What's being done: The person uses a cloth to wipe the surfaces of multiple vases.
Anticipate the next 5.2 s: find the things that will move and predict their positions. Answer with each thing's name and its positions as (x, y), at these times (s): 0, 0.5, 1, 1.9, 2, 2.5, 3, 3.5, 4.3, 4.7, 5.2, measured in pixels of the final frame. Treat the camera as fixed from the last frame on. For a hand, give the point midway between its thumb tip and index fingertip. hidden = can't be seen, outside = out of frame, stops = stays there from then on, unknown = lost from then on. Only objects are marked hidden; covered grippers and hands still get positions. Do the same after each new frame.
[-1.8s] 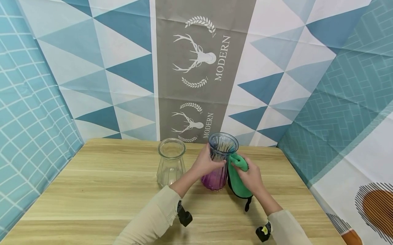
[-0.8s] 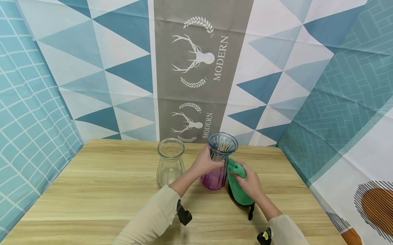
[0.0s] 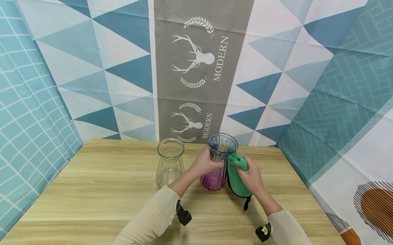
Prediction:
green cleaning cloth: (238, 178) (238, 181) (239, 186) (238, 178) (238, 178) (239, 183) (240, 187) (239, 180) (239, 181) (239, 186) (240, 185)
right hand: (232, 159) (230, 164) (230, 170) (232, 159) (232, 160) (230, 167) (230, 171) (232, 162) (231, 164) (230, 170) (231, 168)

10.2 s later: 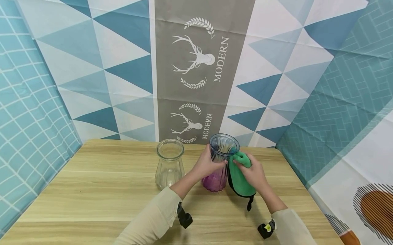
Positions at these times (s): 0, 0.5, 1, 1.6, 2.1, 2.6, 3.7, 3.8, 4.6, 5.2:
green cleaning cloth: (239, 177) (239, 180) (240, 186) (240, 184) (240, 176) (239, 178) (241, 187) (241, 185) (239, 177) (240, 186)
right hand: (234, 159) (231, 163) (230, 169) (232, 168) (235, 158) (233, 160) (231, 169) (232, 168) (233, 160) (230, 169)

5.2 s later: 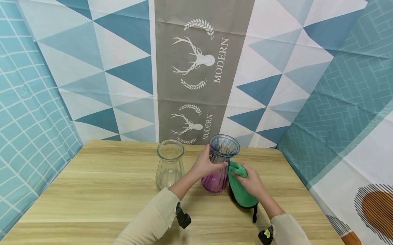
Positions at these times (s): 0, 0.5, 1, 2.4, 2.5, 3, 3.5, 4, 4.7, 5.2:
right hand: (230, 170) (229, 172) (234, 162) (230, 172) (230, 172) (235, 164) (233, 162) (230, 171) (231, 168) (232, 163)

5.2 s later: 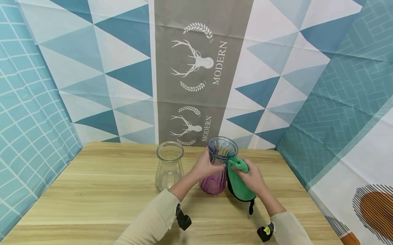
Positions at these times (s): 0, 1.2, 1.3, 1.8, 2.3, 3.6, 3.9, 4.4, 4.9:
green cleaning cloth: (238, 181) (239, 192) (239, 190) (238, 180) (237, 180) (240, 190) (239, 182) (237, 178) (238, 183)
right hand: (231, 164) (228, 175) (228, 174) (232, 163) (230, 163) (229, 173) (233, 165) (232, 161) (229, 167)

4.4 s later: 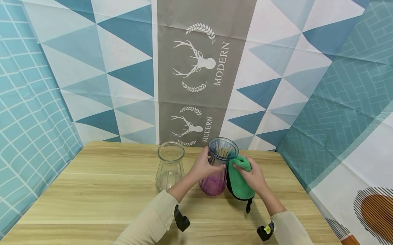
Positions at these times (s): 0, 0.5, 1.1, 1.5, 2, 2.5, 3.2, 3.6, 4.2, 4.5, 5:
green cleaning cloth: (238, 179) (239, 184) (240, 193) (240, 188) (239, 177) (240, 181) (241, 192) (241, 184) (242, 191) (245, 190) (249, 183)
right hand: (233, 162) (230, 168) (228, 177) (229, 171) (236, 160) (231, 165) (229, 175) (234, 169) (230, 176) (234, 176) (241, 172)

